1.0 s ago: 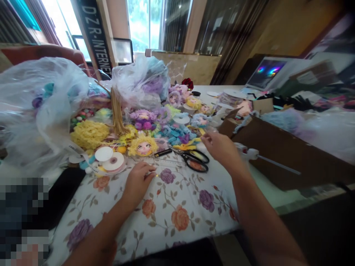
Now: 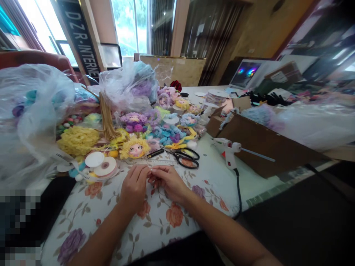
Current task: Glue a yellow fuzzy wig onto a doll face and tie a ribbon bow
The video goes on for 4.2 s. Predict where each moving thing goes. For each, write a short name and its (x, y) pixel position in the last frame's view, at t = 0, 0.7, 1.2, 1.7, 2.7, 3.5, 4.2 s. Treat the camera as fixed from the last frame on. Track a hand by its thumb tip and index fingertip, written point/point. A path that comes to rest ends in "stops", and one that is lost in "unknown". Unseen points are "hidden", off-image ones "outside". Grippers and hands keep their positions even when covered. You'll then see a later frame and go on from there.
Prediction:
white hot glue gun: (229, 151) (229, 151) (229, 151) (210, 159) (159, 180) stops
tiny shiny hair ornament: (151, 169) (152, 172) (139, 163) (132, 160) (136, 162) stops
left hand: (148, 175)/(154, 171) (150, 179)/(156, 174) (139, 163)/(137, 163) (132, 160)/(131, 161) (136, 164)/(136, 161) stops
right hand: (151, 170)/(148, 172) (152, 173)/(150, 177) (234, 157)/(242, 154) unknown

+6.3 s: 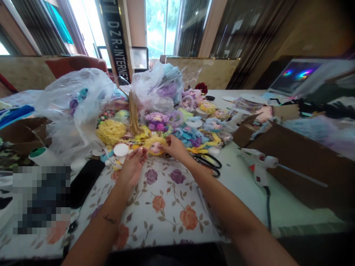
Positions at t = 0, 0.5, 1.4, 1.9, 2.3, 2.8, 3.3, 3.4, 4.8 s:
doll head with yellow fuzzy hair: (156, 146) (153, 147) (168, 181) (168, 182) (169, 181) (169, 180) (169, 181) (169, 180) (167, 171)
tiny shiny hair ornament: (141, 149) (141, 146) (163, 155) (162, 163) (163, 164) hidden hidden hidden hidden
left hand: (142, 149)/(140, 149) (143, 148)/(141, 145) (161, 154)/(166, 154) (159, 161)/(165, 165) (159, 161)/(165, 166) (158, 161)/(163, 165) (157, 162)/(162, 166) (158, 162)/(164, 163) (164, 153)/(165, 156)
right hand: (159, 147)/(165, 140) (152, 152)/(159, 143) (173, 175)/(167, 163) (171, 177)/(166, 166) (172, 176)/(167, 167) (172, 175)/(168, 165) (172, 175)/(168, 165) (172, 175)/(168, 165) (171, 168)/(172, 159)

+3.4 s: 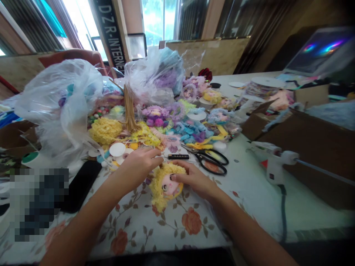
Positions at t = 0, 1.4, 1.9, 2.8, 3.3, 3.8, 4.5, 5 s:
doll head with yellow fuzzy hair: (168, 183) (166, 173) stops
left hand: (155, 163)/(163, 164) (162, 152)/(163, 155) (162, 149)/(164, 152) (164, 150)/(164, 151) (164, 151)/(164, 153) (152, 141)/(155, 149) (163, 153)/(163, 144) (162, 152)/(164, 155)
right hand: (171, 177)/(167, 165) (170, 170)/(171, 158) (170, 169)/(172, 158) (170, 169)/(171, 159) (169, 171)/(170, 160) (170, 169)/(172, 158) (171, 168)/(173, 158) (170, 171)/(171, 160)

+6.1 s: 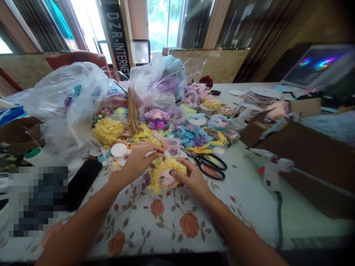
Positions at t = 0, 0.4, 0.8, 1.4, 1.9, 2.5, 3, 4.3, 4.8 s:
left hand: (162, 153)/(164, 153) (162, 153)/(161, 159) (147, 137)/(147, 145) (162, 154)/(165, 154) (162, 152)/(161, 157) (148, 138)/(148, 147) (164, 155)/(162, 158) (165, 156)/(164, 155) (164, 154)/(163, 151)

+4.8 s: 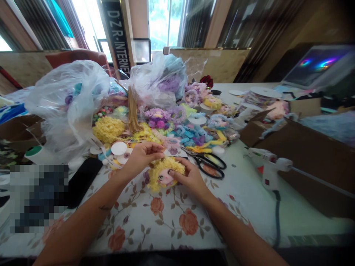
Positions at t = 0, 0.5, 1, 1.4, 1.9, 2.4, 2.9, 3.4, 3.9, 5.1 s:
doll head with yellow fuzzy hair: (166, 174) (177, 156) (173, 159) (160, 163) (144, 155) (131, 148) (125, 145) (153, 145) stops
slim black lighter: (176, 159) (176, 159) (176, 159) (176, 159) (176, 159) (168, 164) (165, 160) (171, 166) stops
left hand: (164, 153)/(163, 150) (155, 142)/(154, 139) (168, 160)/(165, 147) (157, 165)/(156, 152) (136, 155)/(135, 150) (123, 151)/(123, 146) (117, 148)/(116, 142) (153, 145)/(151, 138) (153, 147)/(150, 140) (150, 147)/(144, 132)
right hand: (169, 171)/(171, 161) (184, 155)/(186, 150) (178, 160)/(180, 151) (168, 170)/(170, 156) (172, 168)/(170, 160) (173, 168)/(166, 164) (170, 161)/(166, 157) stops

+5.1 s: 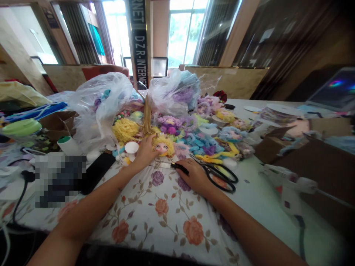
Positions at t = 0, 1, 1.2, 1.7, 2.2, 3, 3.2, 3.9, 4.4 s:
slim black lighter: (180, 168) (183, 174) (187, 173) (182, 159) (190, 161) (190, 161) (190, 161) (190, 161) hidden
thin white ribbon strip: (162, 165) (162, 165) (162, 165) (168, 176) (168, 177) (171, 175) hidden hidden hidden
left hand: (160, 150)/(156, 135) (162, 180)/(167, 174) (159, 186)/(165, 179) (157, 186)/(161, 183) (158, 182)/(161, 182) (158, 147)/(151, 138) (159, 148)/(152, 139) (157, 148)/(151, 138) (161, 146)/(156, 138)
right hand: (178, 168)/(174, 164) (180, 175)/(175, 169) (184, 175)/(179, 169) (183, 161)/(177, 156) (177, 185)/(172, 182) (178, 176)/(174, 170) (173, 155)/(172, 147) (165, 151)/(169, 140) (166, 149)/(173, 136)

